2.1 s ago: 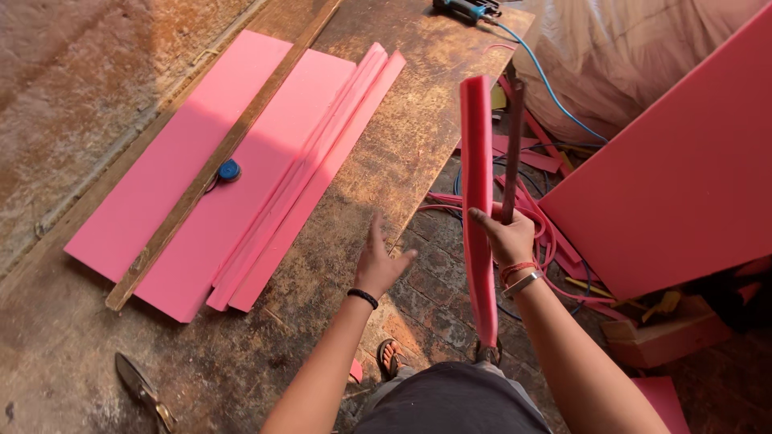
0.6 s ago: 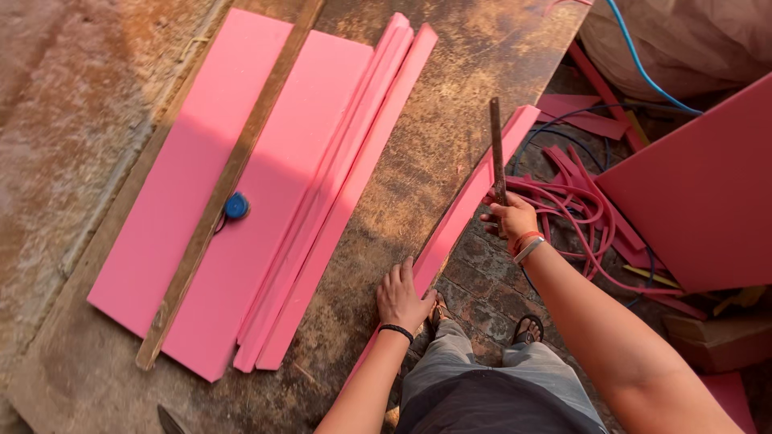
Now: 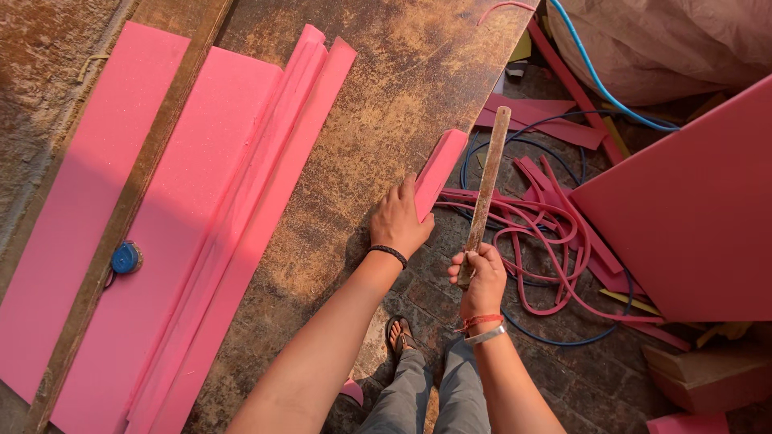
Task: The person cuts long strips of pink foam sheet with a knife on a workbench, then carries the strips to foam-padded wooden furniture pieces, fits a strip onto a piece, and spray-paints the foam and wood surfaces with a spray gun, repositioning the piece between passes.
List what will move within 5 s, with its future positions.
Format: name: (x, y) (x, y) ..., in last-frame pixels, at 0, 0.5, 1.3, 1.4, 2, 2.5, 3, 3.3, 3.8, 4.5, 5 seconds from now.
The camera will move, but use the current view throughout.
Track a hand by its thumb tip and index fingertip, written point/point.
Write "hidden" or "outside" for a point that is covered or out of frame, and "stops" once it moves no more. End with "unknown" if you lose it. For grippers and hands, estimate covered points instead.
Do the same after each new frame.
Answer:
long pink foam strip: (429, 187) (391, 246) (383, 252) (382, 252) (384, 250) (375, 281) (371, 286) (373, 286) (379, 262) (374, 276) (366, 287)
long flat knife blade: (486, 193) (459, 162) (430, 202) (443, 149) (410, 228) (424, 187) (397, 266) (395, 270) (396, 241) (374, 271) (357, 314)
left hand: (429, 218)/(410, 174) (436, 148)/(436, 118) (437, 148)/(441, 121) (437, 147)/(440, 120) (432, 144)/(432, 118) (408, 214)/(407, 181) (412, 212)/(408, 178) (411, 205)/(405, 171) (380, 299)/(369, 252) (370, 284)/(368, 239) (367, 273)/(363, 228)
right hand: (476, 253)/(469, 250) (456, 221)/(445, 223) (423, 236)/(416, 241) (425, 227)/(418, 233) (401, 280)/(394, 287) (410, 256)/(404, 262) (389, 306)/(383, 312) (381, 317)/(374, 324) (381, 320)/(374, 325) (359, 342)/(355, 352) (342, 375)/(338, 388)

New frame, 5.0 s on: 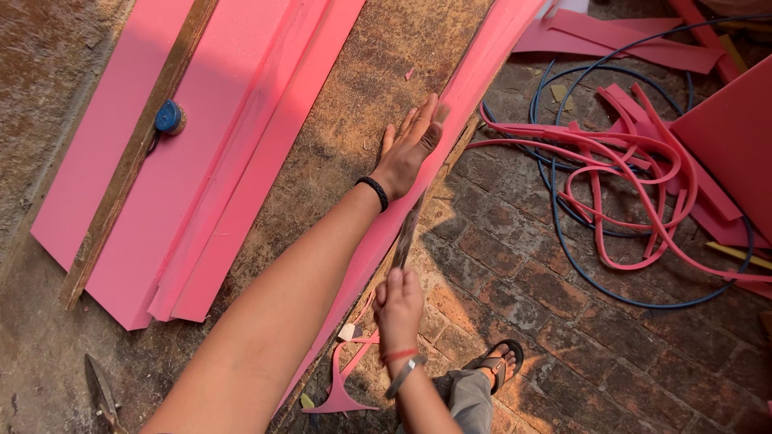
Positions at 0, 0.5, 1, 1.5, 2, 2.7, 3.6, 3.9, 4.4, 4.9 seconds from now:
long pink foam strip: (429, 163) (418, 168) (423, 162) (439, 154) (436, 151) (444, 129) (434, 140) (435, 141) (455, 123) (478, 82)
long flat knife blade: (414, 211) (420, 205) (423, 188) (384, 273) (366, 311) (384, 271) (344, 339) (335, 344) (356, 371) (454, 366)
thin pink foam offcut: hidden hidden (349, 334) (349, 334) (349, 334) (349, 334) (349, 334) (349, 334) (349, 334) (318, 336)
left hand: (434, 129)/(428, 94) (381, 230)/(384, 190) (387, 224)/(391, 186) (390, 219)/(395, 182) (375, 227)/(384, 186) (368, 269)/(372, 229) (378, 267)/(373, 222) (381, 265)/(374, 219) (387, 270)/(385, 216) (367, 293)/(371, 249)
right hand: (393, 280)/(387, 294) (407, 280)/(399, 287) (392, 285)/(385, 297) (363, 335)/(357, 345) (348, 377)/(340, 382) (366, 337)/(360, 349) (325, 386)/(317, 400) (307, 410)/(299, 423) outside outside

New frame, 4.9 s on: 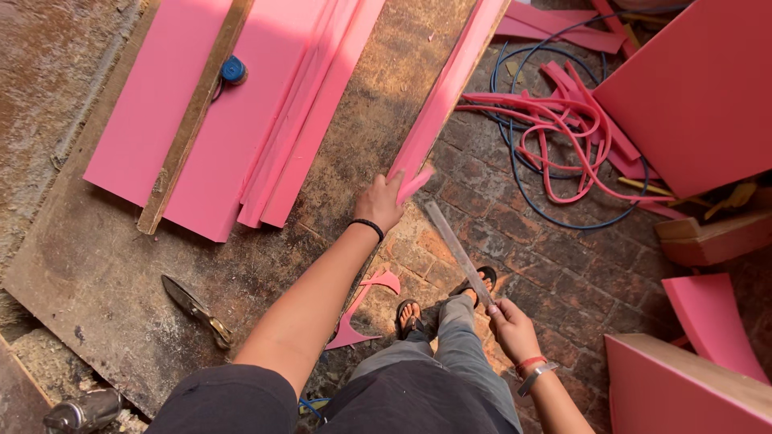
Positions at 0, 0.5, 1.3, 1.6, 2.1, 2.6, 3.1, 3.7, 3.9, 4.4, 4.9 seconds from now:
long pink foam strip: (468, 51) (457, 69) (457, 69) (457, 69) (436, 69) (382, 56) (376, 58) (376, 62) (373, 67) stops
long flat knife blade: (460, 256) (481, 205) (614, 112) (644, 42) outside outside (465, 86) (544, 52) (455, 97) (480, 65) outside
thin pink foam offcut: (414, 184) (391, 188) outside (599, 4) outside hidden hidden hidden hidden hidden hidden
left hand: (399, 204)/(400, 172) (365, 199)/(375, 196) (570, 44)/(572, 53) (559, 35)/(543, 41) (408, 143)/(382, 124) (348, 132)/(327, 114) (348, 138)/(325, 117) (351, 142)/(328, 122) stops
right hand: (489, 307)/(487, 316) (523, 244)/(522, 253) (636, 174)/(629, 183) (657, 103)/(648, 109) (583, 18)/(580, 20) (544, 9)/(540, 13) (520, 128)/(520, 134) (534, 121)/(531, 126) (511, 131)/(511, 137) (513, 115)/(510, 123) (531, 44)/(527, 56)

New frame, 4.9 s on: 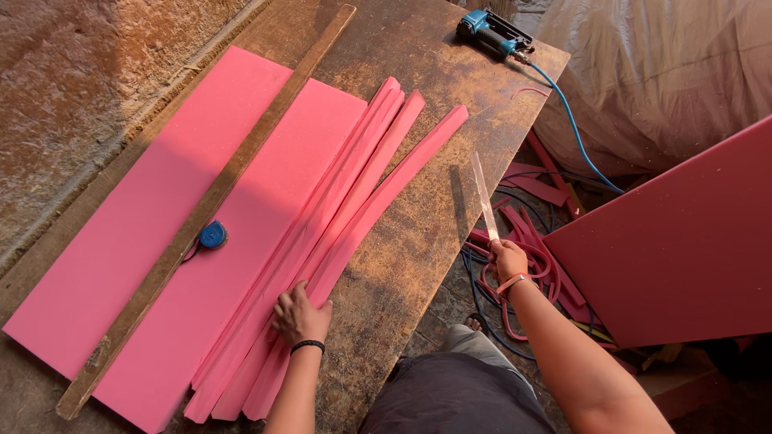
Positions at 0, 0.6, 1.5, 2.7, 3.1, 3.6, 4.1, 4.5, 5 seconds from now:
long pink foam strip: (351, 239) (347, 242) (304, 262) stops
long flat knife blade: (484, 199) (521, 181) (214, 193) stops
left hand: (329, 304)/(303, 282) (340, 277)/(324, 264) (316, 402)/(303, 409) outside outside outside outside outside outside
right hand: (497, 235)/(493, 244) (516, 218)/(511, 225) (257, 274)/(257, 280) outside outside outside outside outside outside

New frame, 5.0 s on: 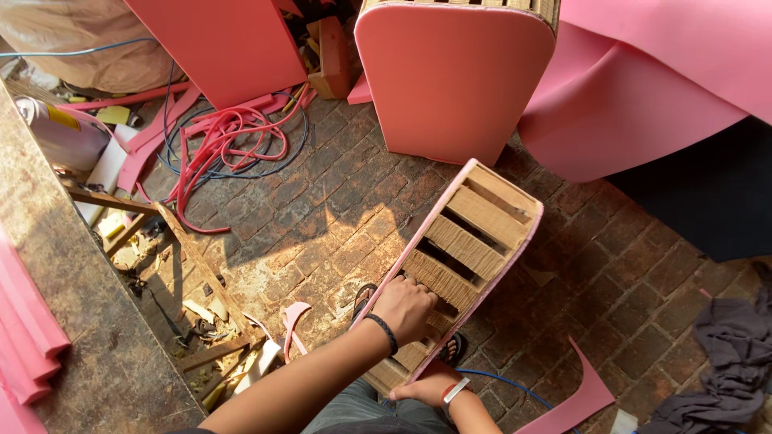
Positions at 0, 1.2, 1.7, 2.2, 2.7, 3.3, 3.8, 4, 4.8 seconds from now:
slatted wooden furniture piece with pink foam: (449, 268) (376, 207) (374, 190) (366, 168) stops
blue spray gun air hose: (507, 382) (507, 382) (507, 382) (507, 382) (507, 382) (507, 382) (507, 382) outside outside
left hand: (436, 337)/(423, 311) (346, 175)/(323, 167) (375, 158)/(349, 150) (315, 260)/(306, 259) (272, 433)/outside outside outside outside outside
right hand: (396, 398)/(403, 371) (427, 196)/(434, 212) (444, 206)/(465, 178) (388, 177)/(385, 168) (276, 327)/(271, 326) (259, 430)/(256, 424) (307, 429)/(308, 424) (317, 423)/(317, 419) (294, 426)/(267, 387)

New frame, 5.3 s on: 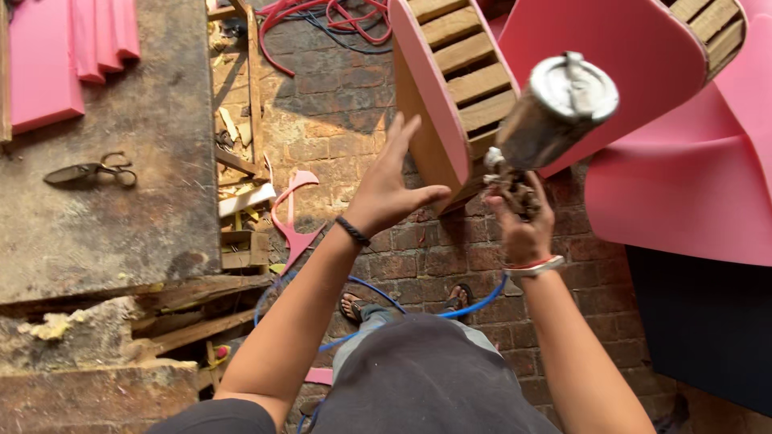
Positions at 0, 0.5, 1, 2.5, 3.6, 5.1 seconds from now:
metal spray gun: (545, 127) (586, 170) (601, 183) (574, 118) (586, 27) (510, 7)
blue spray gun air hose: (464, 310) (509, 329) (514, 332) (476, 324) (403, 252) (371, 202)
left hand: (444, 196)/(409, 115) (400, 221)/(392, 203) (409, 232)/(402, 214) (368, 173)/(370, 162) (342, 175)/(327, 180) (350, 88)/(358, 74)
right hand: (491, 199)/(506, 174) (535, 229)/(543, 205) (545, 239)/(553, 213) (524, 184)/(526, 180) (529, 103)/(541, 92) (465, 105)/(468, 105)

